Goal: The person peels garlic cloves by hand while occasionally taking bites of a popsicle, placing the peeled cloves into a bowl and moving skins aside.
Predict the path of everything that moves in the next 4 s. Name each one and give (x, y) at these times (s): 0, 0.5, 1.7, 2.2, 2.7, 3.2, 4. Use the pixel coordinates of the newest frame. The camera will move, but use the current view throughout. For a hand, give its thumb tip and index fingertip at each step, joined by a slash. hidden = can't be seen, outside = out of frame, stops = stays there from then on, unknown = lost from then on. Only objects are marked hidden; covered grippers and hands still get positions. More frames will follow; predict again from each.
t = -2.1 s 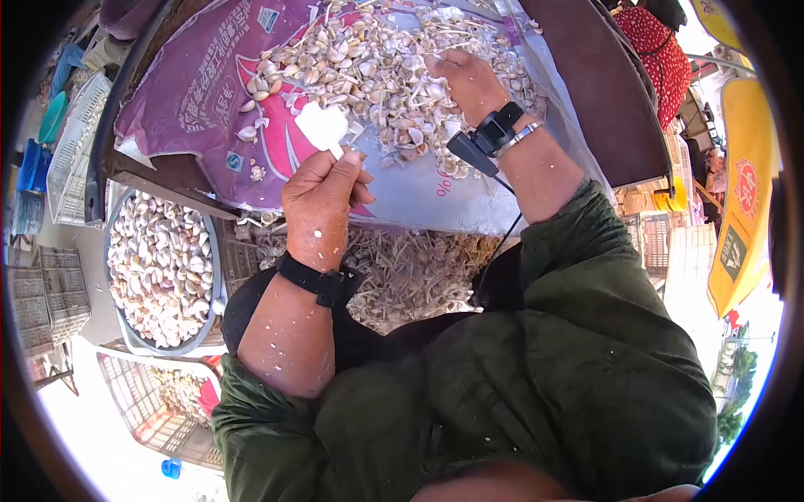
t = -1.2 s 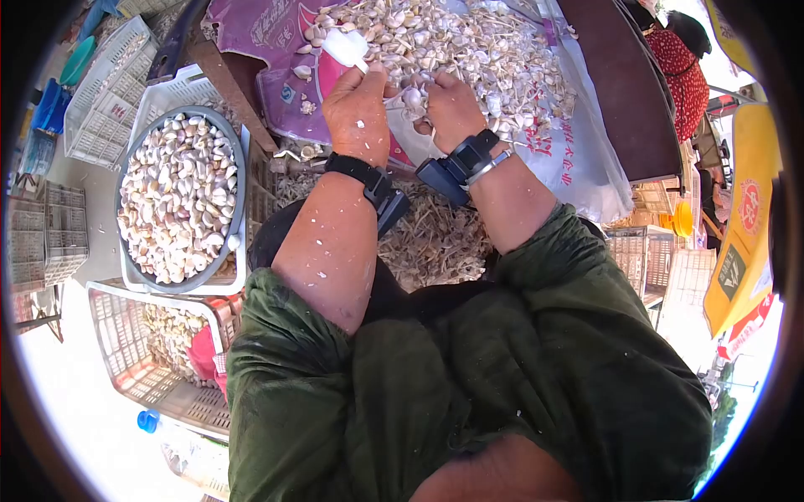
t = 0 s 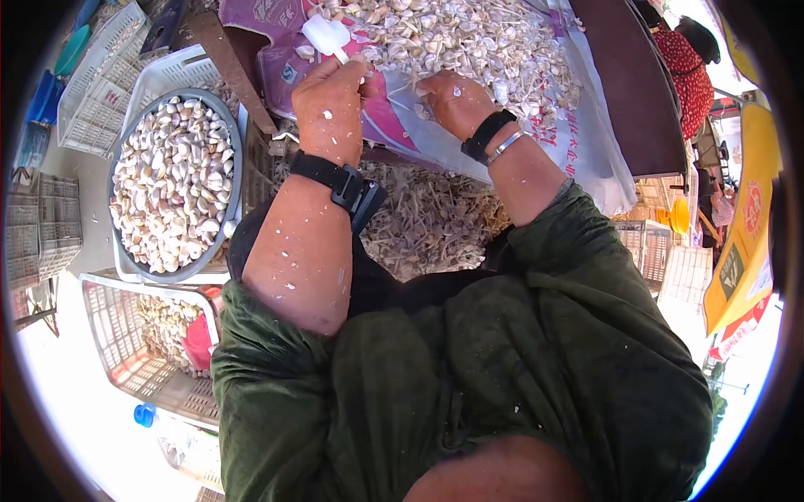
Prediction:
white popsicle on a stick: (327, 35) (337, 37) (98, 183) (135, 95) (426, 53) (435, 56) (401, 50)
garlic clove: hidden hidden hidden (460, 100) (451, 156) (436, 144) (415, 127)
left hand: (361, 60)/(367, 65) (366, 58)/(376, 75) (130, 183)/(141, 176) (194, 114)/(224, 106) (450, 89)/(448, 120) (444, 89)/(437, 109) (420, 70)/(431, 80)
right hand: (432, 95)/(423, 86) (384, 117)/(374, 113) (474, 92)/(467, 86) (474, 101)/(471, 102) (455, 165)/(457, 161) (442, 152)/(450, 144) (476, 93)/(470, 86)

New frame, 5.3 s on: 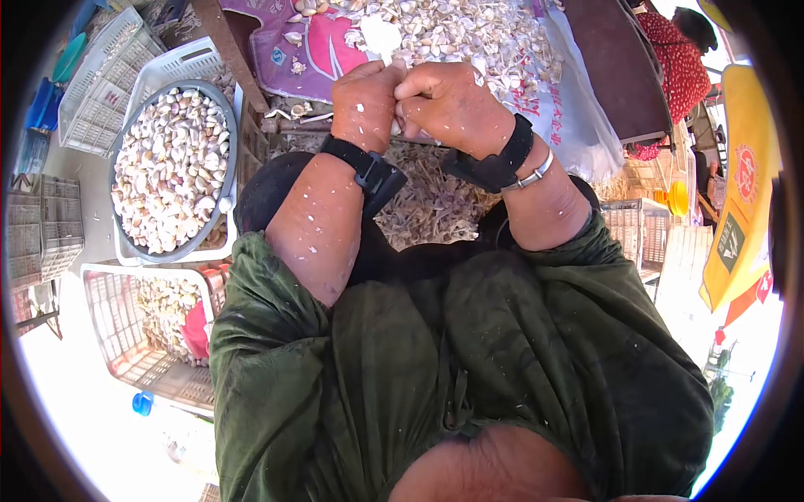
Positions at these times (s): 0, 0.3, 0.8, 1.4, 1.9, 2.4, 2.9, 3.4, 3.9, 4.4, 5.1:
white popsicle on a stick: (381, 35) (346, 43) (91, 148) (77, 145) (572, 377) (665, 353) (595, 236) (333, 11) (372, 19) (282, 36) (116, 127)
garlic clove: hidden hidden hidden hidden hidden (492, 77) (472, 78) (465, 80) (457, 82) (448, 84) hidden
left hand: (399, 64)/(401, 82) (365, 68)/(377, 87) (119, 143)/(127, 141) (107, 148)/(120, 138) (515, 299)/(532, 252) (605, 303)/(628, 275) (529, 193)/(551, 153) (352, 37)/(362, 47) (387, 42)/(390, 61) (328, 35)/(341, 41) (139, 131)/(165, 107)
right hand: (403, 103)/(403, 107) (418, 79)/(398, 79) (427, 142)/(427, 147) (496, 87)/(490, 84) (481, 85)/(485, 78) (504, 78)/(487, 67) (480, 70)/(472, 71) (430, 72)/(430, 69) (396, 81)/(388, 84) (445, 63)/(429, 75) (238, 144)/(232, 135)

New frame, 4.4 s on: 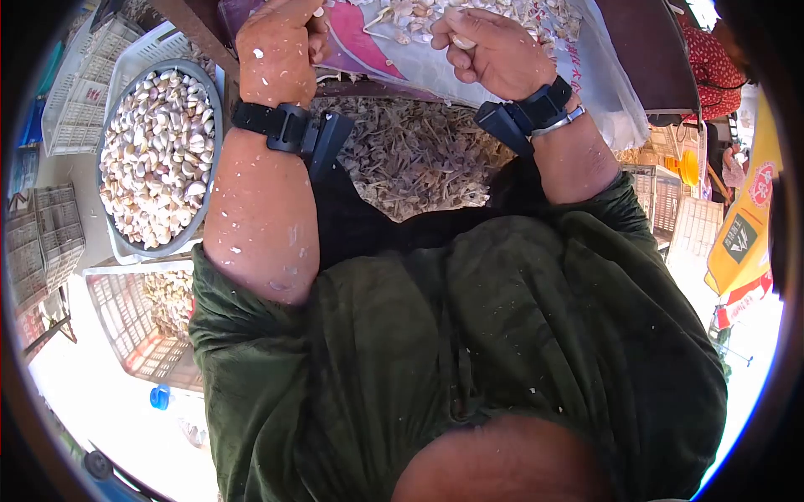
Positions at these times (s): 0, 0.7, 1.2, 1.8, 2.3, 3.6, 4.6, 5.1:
white popsicle on a stick: outside (65, 158) hidden hidden hidden hidden (137, 37) outside
left hand: outside (90, 153)/(116, 115) (113, 159)/(108, 164) (126, 130)/(124, 135) (129, 127)/(125, 132) (134, 127)/(132, 134) (150, 68)/(173, 58) outside/(343, 3)
right hand: (458, 16)/(438, 29) (213, 130)/(207, 119) (369, 145)/(360, 142) (367, 144)/(365, 143) (331, 157)/(324, 157) (372, 177)/(371, 179) (380, 147)/(369, 143) (431, 163)/(414, 166)

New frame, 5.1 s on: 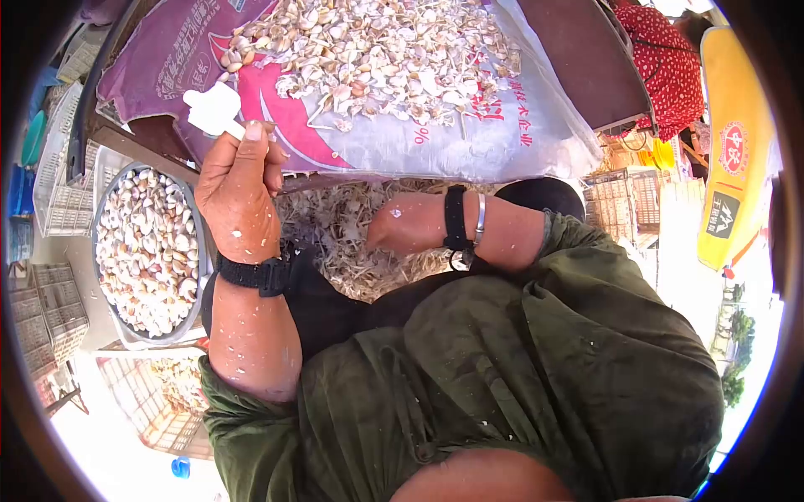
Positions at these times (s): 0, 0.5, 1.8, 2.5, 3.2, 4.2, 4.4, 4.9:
white popsicle on a stick: (214, 109) (295, 74) (354, 108) (441, 262) (550, 487) (355, 99) (339, 86) (301, 72)
garlic clove: hidden hidden (421, 134) (453, 144) (513, 98) (465, 72) (428, 74) (351, 139)
left hand: (252, 129)/(269, 131) (319, 99)/(331, 108) (378, 144)/(385, 149) outside/(612, 496) (577, 421)/(600, 411) (385, 120)/(393, 118) (370, 104)/(378, 103) (336, 90)/(344, 112)
right hand: (389, 243)/(375, 248) (454, 95)/(449, 93) (438, 126)/(413, 123) (473, 137)/(451, 130) (516, 83)/(510, 88) (466, 68)/(460, 73) (437, 72)/(423, 73) (354, 149)/(356, 142)

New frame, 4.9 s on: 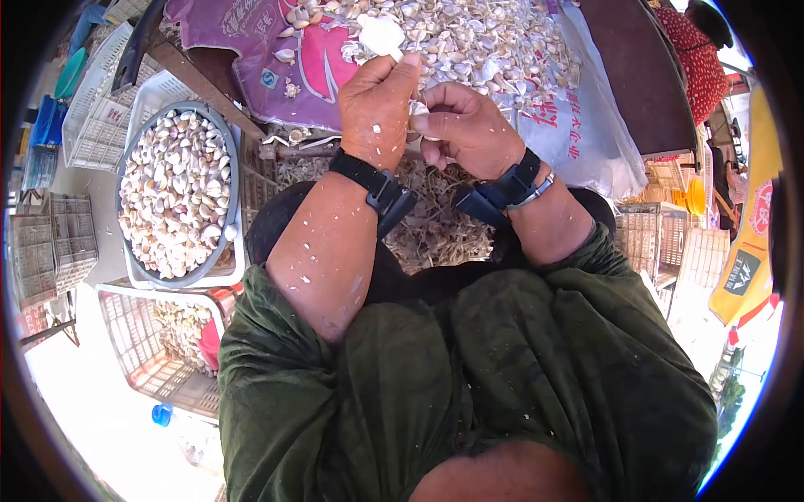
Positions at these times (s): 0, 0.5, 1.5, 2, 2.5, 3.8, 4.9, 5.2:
white popsicle on a stick: (381, 35) (364, 18) (350, 26) (340, 28) (358, 30) (354, 29) (331, 34) (335, 33)
garlic clove: (418, 110) (396, 92) (385, 78) (382, 85) hidden hidden hidden hidden
garlic clove: hidden hidden (414, 88) (401, 96) (401, 104) (435, 89) hidden hidden
left hand: (412, 59)/(416, 82) (394, 38)/(397, 55) (376, 34)/(393, 45) (370, 36)/(386, 48) (383, 40)/(392, 52) (381, 40)/(391, 52) (359, 46)/(366, 62) (362, 46)/(370, 61)
right hand: (420, 120)/(421, 115) (395, 102)/(399, 89) (430, 80)/(412, 89) (405, 102)/(404, 90) (407, 103)/(397, 93) (448, 85)/(437, 88) (450, 86)/(447, 77) (455, 88)/(453, 77)

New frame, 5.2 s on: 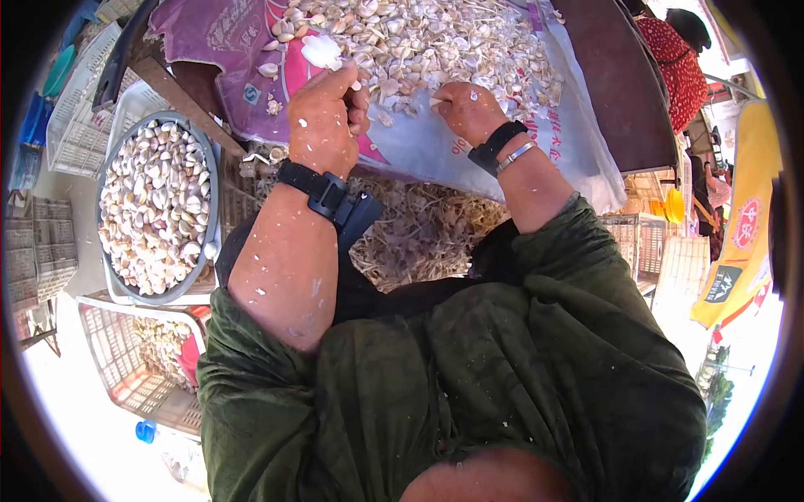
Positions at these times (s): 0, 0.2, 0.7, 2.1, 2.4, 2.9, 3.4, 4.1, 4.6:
white popsicle on a stick: (322, 51) (324, 54) (324, 58) (353, 62) (350, 63) (342, 67) (341, 62) (343, 50) (354, 57)
garlic clove: hidden hidden hidden (461, 71) (464, 73) (457, 83) (454, 101) (392, 124) (389, 113)
left hand: (348, 66)/(356, 82) (351, 70)/(362, 83) (355, 75)/(357, 92) (381, 80)/(386, 97) (379, 83)/(384, 100) (370, 87)/(376, 104) (369, 82)/(376, 97) (371, 68)/(379, 80) (384, 78)/(398, 86)
right hand: (438, 108)/(436, 96) (448, 108)/(443, 102) (449, 109)/(438, 105) (467, 68)/(460, 63) (465, 79)/(454, 71) (457, 81)/(453, 80) (466, 81)/(449, 82) (393, 130)/(386, 129) (401, 127)/(393, 124)

